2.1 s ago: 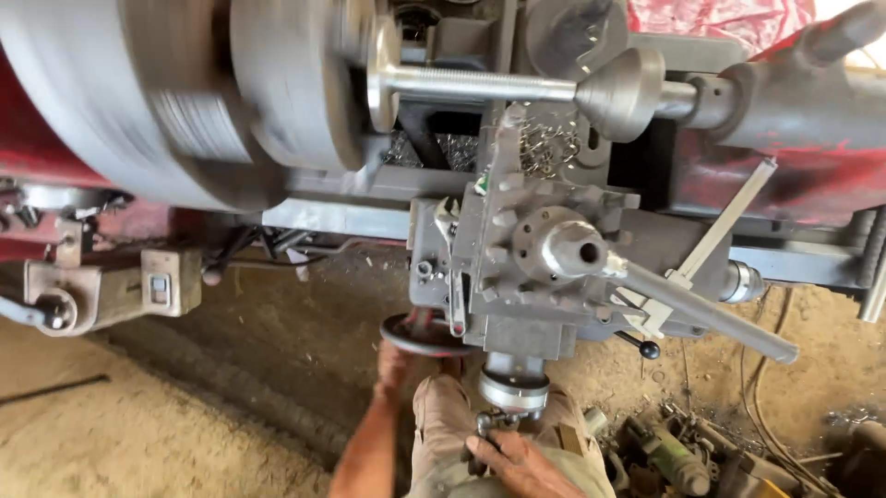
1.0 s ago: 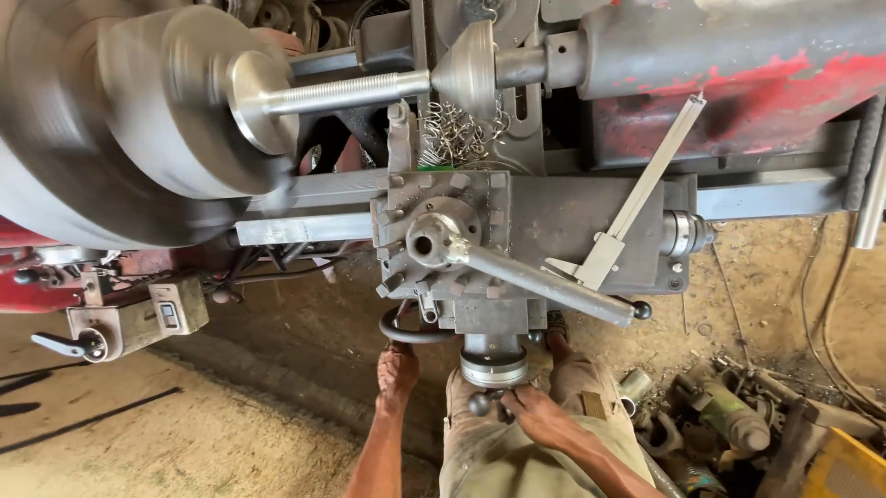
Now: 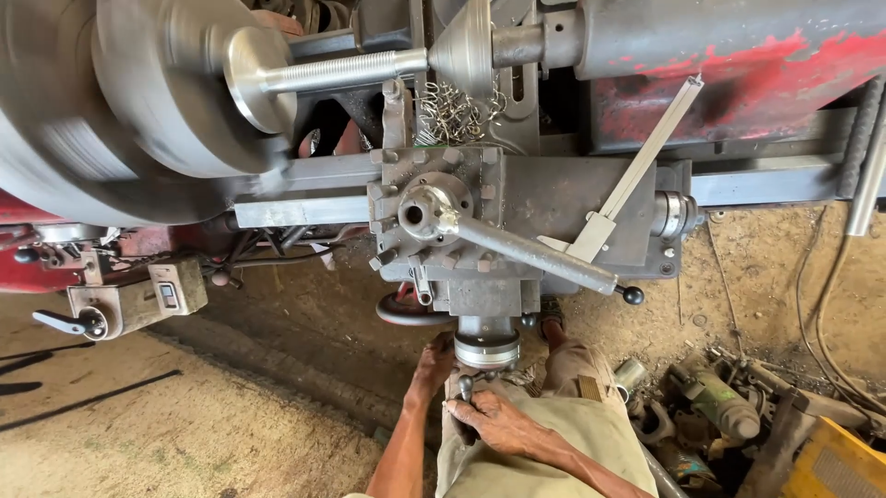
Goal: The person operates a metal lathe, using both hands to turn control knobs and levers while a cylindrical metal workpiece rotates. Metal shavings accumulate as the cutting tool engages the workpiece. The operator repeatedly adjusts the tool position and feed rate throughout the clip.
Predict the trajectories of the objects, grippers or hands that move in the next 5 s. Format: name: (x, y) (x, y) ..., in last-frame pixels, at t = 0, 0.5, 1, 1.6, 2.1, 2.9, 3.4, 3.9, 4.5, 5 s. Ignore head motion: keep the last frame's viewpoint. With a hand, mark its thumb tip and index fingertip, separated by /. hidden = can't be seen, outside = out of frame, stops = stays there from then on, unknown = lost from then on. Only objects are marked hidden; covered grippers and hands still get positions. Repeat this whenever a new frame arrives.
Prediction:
black-knobbed feed lever: (630, 295) (630, 295) (616, 272) (610, 271) (599, 281) (604, 277) (593, 280) (586, 278) stops
left hand: (456, 346)/(461, 332) (470, 359)/(460, 362) (498, 379)/(488, 389) (495, 377)/(488, 384) (497, 379)/(488, 387) (497, 374)/(490, 381) (492, 372)/(488, 387) (489, 373)/(486, 388) (484, 374)/(480, 388) (481, 374)/(477, 389)
right hand: (447, 402)/(467, 439) (504, 403)/(516, 390) (609, 299)/(624, 299) (650, 255)/(656, 245) (674, 262)/(659, 253) (602, 284)/(611, 293) (593, 289)/(601, 275) (591, 291)/(600, 276) (595, 288)/(604, 274) (581, 291)/(592, 277)

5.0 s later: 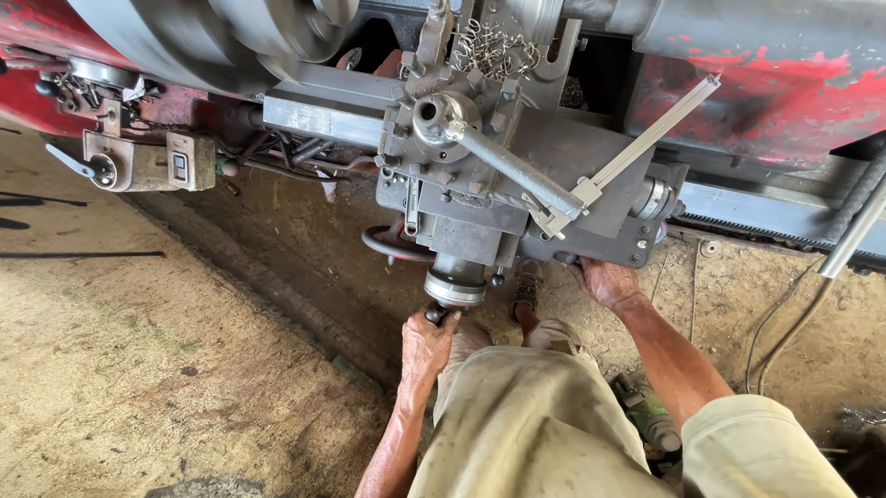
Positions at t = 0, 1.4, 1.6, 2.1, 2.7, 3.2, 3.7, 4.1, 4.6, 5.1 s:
cross-slide crank with silver dial: (450, 299) (443, 296) (442, 296) (438, 296) (433, 293) (426, 291) stops
black-knobbed feed lever: (570, 259) (561, 257) (560, 256) (557, 257) (555, 256) (554, 255) (560, 263) (562, 270) (556, 263) (548, 253)
left hand: (455, 311)/(448, 325) (447, 311)/(440, 324) (446, 310)/(439, 322) (442, 309)/(435, 321) (438, 307)/(430, 319) (432, 305)/(422, 316) (432, 301)/(421, 313) (427, 300)/(417, 316) (427, 298)/(419, 303) (430, 299)/(418, 313)
right hand: (566, 267)/(580, 257) (557, 264)/(570, 254) (559, 265)/(570, 255) (558, 264)/(569, 255) (554, 265)/(565, 254) (548, 258)/(554, 250) (588, 252)/(581, 241) (594, 251)/(580, 249) (580, 263)/(558, 249) (562, 258)/(556, 245)

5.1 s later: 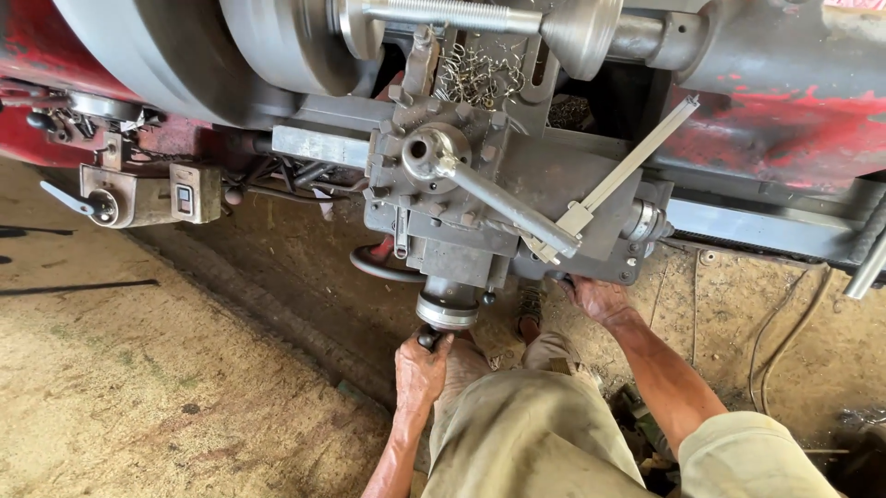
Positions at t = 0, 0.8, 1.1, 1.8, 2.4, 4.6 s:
cross-slide crank with silver dial: (443, 321) (433, 323) (432, 321) (429, 321) stops
red and black carriage handwheel: (390, 263) (390, 263) (390, 263) (390, 263) (390, 263) (364, 259)
left hand: (451, 335)/(438, 349) (441, 341)/(432, 347) (441, 340)/(430, 347) (437, 338)/(428, 345) (435, 335)/(426, 344) (376, 288)/(379, 281)
right hand: (577, 283)/(569, 269) (550, 285)/(561, 277) (549, 282)/(559, 275) (542, 282)/(554, 276) (540, 282)/(552, 278) (528, 300)/(555, 299)

